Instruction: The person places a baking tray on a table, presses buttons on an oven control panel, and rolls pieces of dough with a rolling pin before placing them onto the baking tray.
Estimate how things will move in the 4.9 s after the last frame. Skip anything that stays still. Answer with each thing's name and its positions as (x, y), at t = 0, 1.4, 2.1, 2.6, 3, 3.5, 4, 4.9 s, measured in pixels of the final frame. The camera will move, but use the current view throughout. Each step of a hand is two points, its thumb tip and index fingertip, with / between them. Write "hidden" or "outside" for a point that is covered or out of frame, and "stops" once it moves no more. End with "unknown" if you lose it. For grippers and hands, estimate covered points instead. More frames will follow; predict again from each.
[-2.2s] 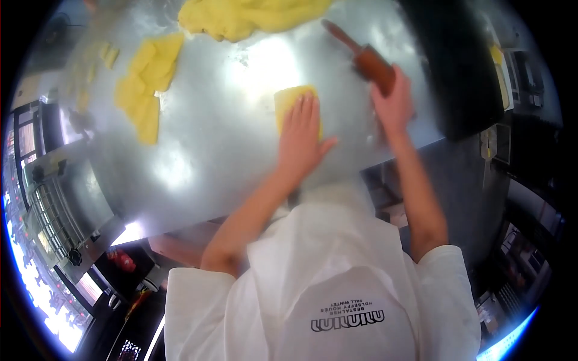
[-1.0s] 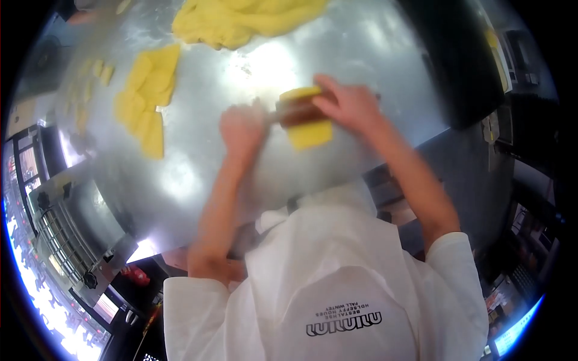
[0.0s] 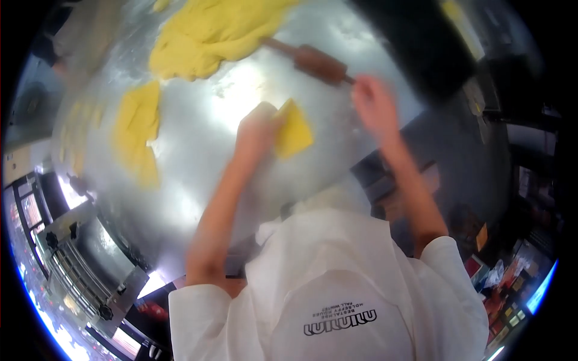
flat yellow dough square: (290, 130) (431, 81) (428, 84) (428, 84) (425, 84) (428, 79) stops
left hand: (280, 120)/(272, 117) (431, 62)/(425, 59) (431, 66)/(428, 62) (430, 63)/(425, 57) (423, 63)/(421, 57) (419, 54)/(417, 50) (438, 82)/(436, 69) (418, 57)/(422, 48)
right hand: (348, 95)/(352, 81) (448, 85)/(445, 92) (448, 86)/(449, 88) (445, 87)/(445, 85) (444, 91)/(443, 87) (443, 84)/(441, 86) (448, 64)/(442, 62) (447, 62)/(442, 59)

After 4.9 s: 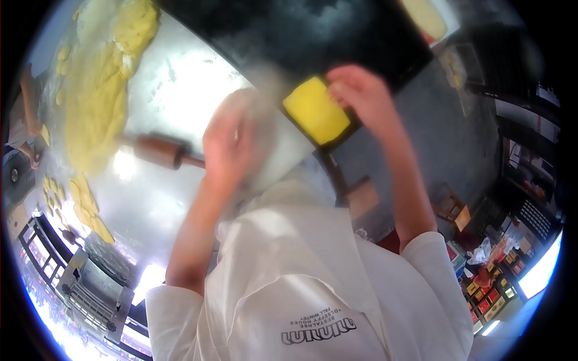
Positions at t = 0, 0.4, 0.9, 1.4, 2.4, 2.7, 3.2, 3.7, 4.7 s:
wooden rolling pin: (160, 151) (160, 151) (160, 151) (165, 161) (175, 158) (179, 154) (165, 161) (165, 162) (159, 181)
flat yellow dough square: hidden hidden hidden (78, 218) (69, 215) (101, 211) (139, 210) (138, 217) (135, 218)
left hand: (250, 118)/(255, 98) (244, 165)/(253, 153) (203, 200)/(203, 189) (98, 221)/(95, 217) (66, 206)/(65, 205) (120, 218)/(115, 216) (139, 192)/(129, 183) (134, 201)/(120, 191) (128, 207)/(118, 199)
right hand: (337, 86)/(330, 80) (315, 113)/(311, 112) (232, 139)/(223, 117) (182, 172)/(175, 144) (190, 167)/(181, 146) (192, 166)/(189, 141) (181, 171)/(177, 147) (180, 171)/(175, 147) (168, 198)/(176, 174)

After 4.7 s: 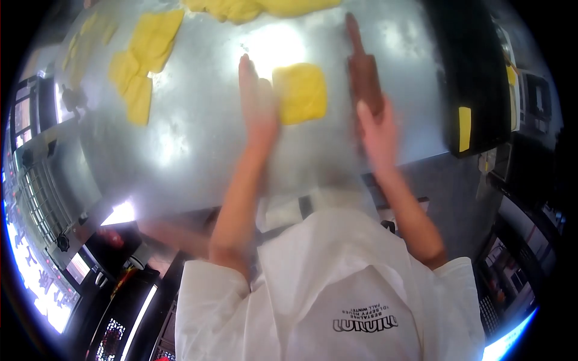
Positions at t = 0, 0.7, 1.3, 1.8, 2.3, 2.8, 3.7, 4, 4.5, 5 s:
wooden rolling pin: (366, 83) (360, 89) (311, 104) (314, 113) (400, 76) (410, 79) (400, 84) (365, 97) (393, 86) (365, 93)
flat yellow dough square: (299, 93) (294, 94) (304, 94) (304, 94) (313, 99) (346, 87) (337, 100) stops
left hand: (274, 78)/(251, 60) (274, 82)/(262, 59) (260, 93)/(253, 109) (259, 100)/(253, 115) (302, 80)/(293, 64) (331, 110)/(341, 102) (335, 129)/(320, 89) (320, 106)/(299, 85) (355, 101)/(335, 60) (298, 87)/(291, 76)
right hand: (357, 105)/(373, 91) (357, 111)/(376, 88) (327, 113)/(331, 75) (328, 128)/(337, 86) (408, 88)/(412, 83) (418, 95)/(424, 89) (402, 104)/(405, 95) (369, 118)/(370, 106) (394, 105)/(410, 83) (383, 108)/(383, 76)

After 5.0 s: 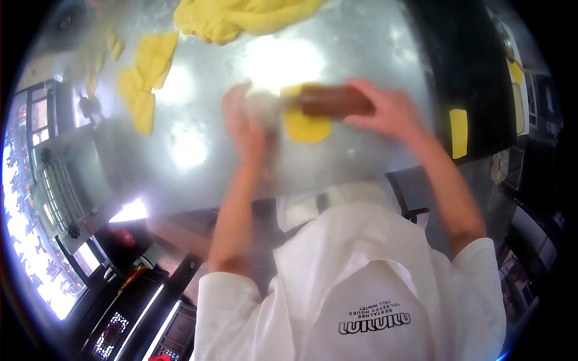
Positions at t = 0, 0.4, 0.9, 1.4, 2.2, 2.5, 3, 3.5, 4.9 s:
wooden rolling pin: (334, 101) (322, 117) (381, 70) stops
flat yellow dough square: (306, 113) (306, 113) (306, 113) (305, 109) (306, 110) (305, 112) (305, 115) (313, 117) (477, 131)
left hand: (264, 101)/(259, 91) (271, 110)/(265, 121) (309, 152)/(308, 106) (322, 159)/(323, 119) (298, 164)/(301, 135) (305, 146)/(303, 112) (293, 95)/(292, 71) (309, 98)/(308, 87) (488, 121)/(483, 116)
right hand: (350, 115)/(352, 82) (337, 120)/(340, 86) (386, 98)/(408, 77) (351, 138)/(369, 122) (327, 133)/(337, 139) (348, 121)/(349, 118) (346, 122)/(346, 116) (360, 147)/(360, 139) (484, 144)/(482, 146)

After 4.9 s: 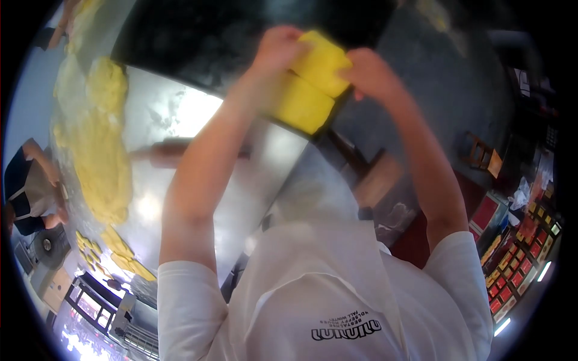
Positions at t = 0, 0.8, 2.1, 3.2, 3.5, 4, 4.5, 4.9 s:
left hand: (313, 43)/(307, 41) (302, 44)/(296, 36) (336, 97)/(304, 67) (332, 104)/(333, 82) (325, 111)/(333, 92) (319, 114)/(331, 93) (320, 108)/(327, 92) (298, 57)/(288, 40)
right hand: (338, 71)/(346, 67) (352, 54)/(353, 49) (305, 34)/(306, 28) (340, 38)/(332, 30) (344, 45)/(339, 36) (347, 77)/(348, 57) (346, 74)/(344, 55) (340, 42)/(345, 34)

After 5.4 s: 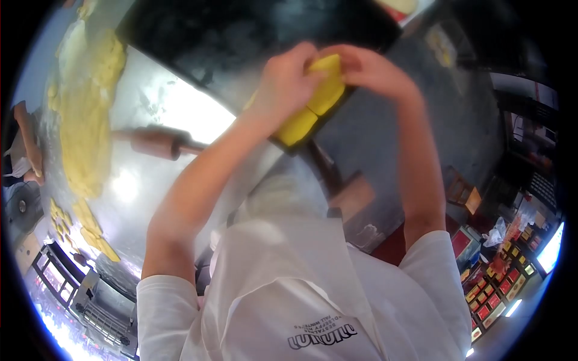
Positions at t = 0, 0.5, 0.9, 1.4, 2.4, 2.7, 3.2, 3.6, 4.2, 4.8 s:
flat yellow dough square: (322, 83) (311, 74) (316, 81) (316, 80) (309, 79) (309, 80) (310, 84) (306, 80) stops
left hand: (320, 72)/(310, 63) (300, 56)/(291, 54) (304, 61)/(296, 57) (301, 58)/(298, 51) (301, 119)/(299, 88) (299, 117)/(293, 85) (292, 118)/(292, 92) (231, 169)/(233, 157) (161, 230)/(150, 221) (92, 224)/(86, 226)
right hand: (339, 75)/(326, 59) (326, 84)/(326, 80) (329, 86)/(334, 85) (341, 81)/(344, 73) (330, 86)/(328, 82) (324, 78)/(323, 74) (288, 60)/(296, 57) (300, 35)/(305, 38) (153, 179)/(135, 151) (168, 174)/(148, 155)

